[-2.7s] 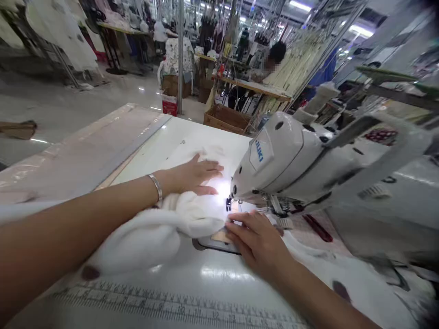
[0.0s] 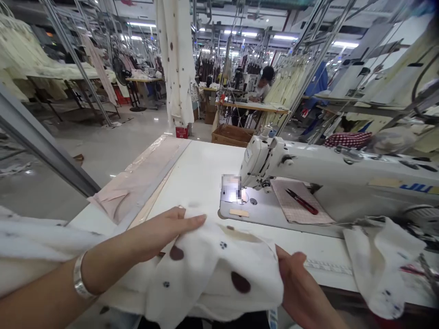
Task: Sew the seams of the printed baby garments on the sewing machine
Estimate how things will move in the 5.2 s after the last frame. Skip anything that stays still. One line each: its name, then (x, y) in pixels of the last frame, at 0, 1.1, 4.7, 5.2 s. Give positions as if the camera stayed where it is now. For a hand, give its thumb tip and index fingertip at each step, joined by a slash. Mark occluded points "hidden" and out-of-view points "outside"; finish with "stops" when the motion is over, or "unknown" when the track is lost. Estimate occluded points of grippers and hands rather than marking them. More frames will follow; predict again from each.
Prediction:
white printed baby garment: (195, 270) (201, 243) (220, 234) (217, 226)
right hand: (283, 251)/(253, 242) (276, 228)/(281, 223) unknown

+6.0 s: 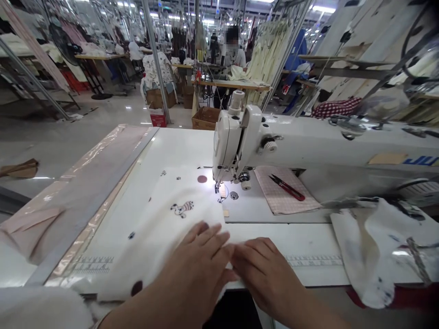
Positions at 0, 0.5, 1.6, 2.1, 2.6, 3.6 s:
white printed baby garment: (168, 238) (170, 228) (173, 217) (171, 200) (171, 190) (175, 186)
left hand: (231, 280)/(228, 264) (218, 247)/(223, 250) (224, 255)/(227, 234) (216, 223)/(219, 219) (215, 211)/(215, 210) unknown
right hand: (241, 266)/(229, 260) (242, 236)/(225, 230) (236, 240)/(229, 242) (227, 213)/(223, 216) (225, 204)/(222, 206) (224, 203)/(226, 210)

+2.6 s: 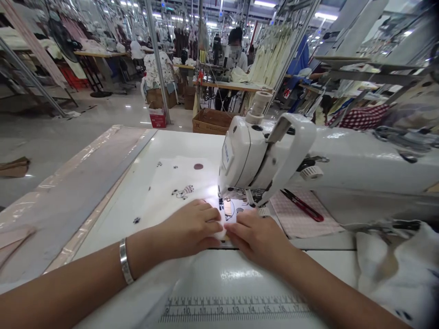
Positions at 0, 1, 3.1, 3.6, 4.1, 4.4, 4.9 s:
white printed baby garment: (168, 208) (173, 203) hidden hidden outside (132, 325) (135, 325)

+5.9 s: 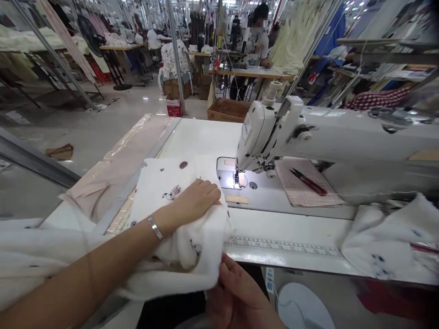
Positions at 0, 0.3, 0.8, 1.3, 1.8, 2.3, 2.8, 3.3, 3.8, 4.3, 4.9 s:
white printed baby garment: (182, 242) (181, 243) (180, 246) (181, 243) (187, 235) (186, 234) (176, 217) (191, 208) (198, 205) (199, 205) (198, 199)
left hand: (219, 199)/(213, 202) (218, 199)/(213, 202) (218, 199)/(213, 202) (222, 207)/(217, 204) (221, 193)/(215, 199) (220, 197)/(216, 200) (224, 223)/(224, 208) (232, 200)/(236, 185) (234, 200)/(240, 183) (233, 199)/(240, 190) (232, 190)/(234, 186)
right hand: (217, 264)/(206, 254) (220, 260)/(206, 268) (203, 256)/(209, 289) (237, 269)/(225, 260) (240, 246)/(233, 253) (240, 242)/(231, 246) (240, 244)/(233, 246) (245, 212)/(236, 214) (241, 208)/(235, 208) (246, 213)/(241, 214) (241, 207)/(237, 209)

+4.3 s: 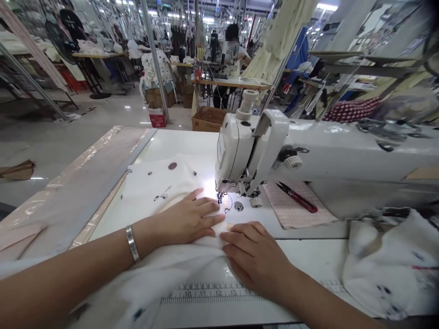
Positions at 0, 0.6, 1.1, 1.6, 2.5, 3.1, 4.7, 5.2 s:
white printed baby garment: (171, 247) (171, 237) (171, 219) (160, 223) (119, 231) (138, 233) (150, 218) (151, 215)
left hand: (215, 232)/(224, 217) (214, 221)/(217, 212) (212, 192)/(207, 191) unknown
right hand: (232, 251)/(226, 253) (226, 241)/(222, 244) (226, 215)/(223, 215) (87, 321)/(68, 294) (194, 289)/(191, 268) (225, 242)/(222, 226) (231, 191)/(227, 193) (230, 193)/(229, 198)

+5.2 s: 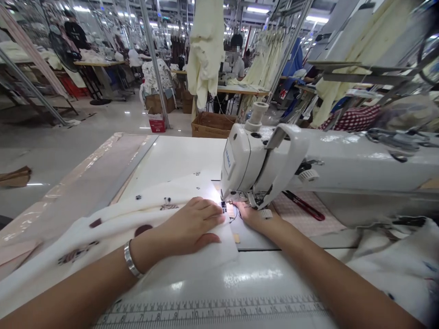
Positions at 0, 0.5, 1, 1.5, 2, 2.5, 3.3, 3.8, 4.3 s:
white printed baby garment: (154, 228) (165, 243) (182, 280) (196, 301) (200, 295) (203, 277) (199, 261) (198, 263) (197, 269)
left hand: (221, 238)/(225, 222) (190, 234)/(201, 220) (221, 295)/(240, 305) (231, 263)/(225, 245) (229, 257)/(231, 231) (230, 243)/(227, 226) (232, 238)/(220, 201) (232, 239)/(220, 202) (231, 238)/(222, 204)

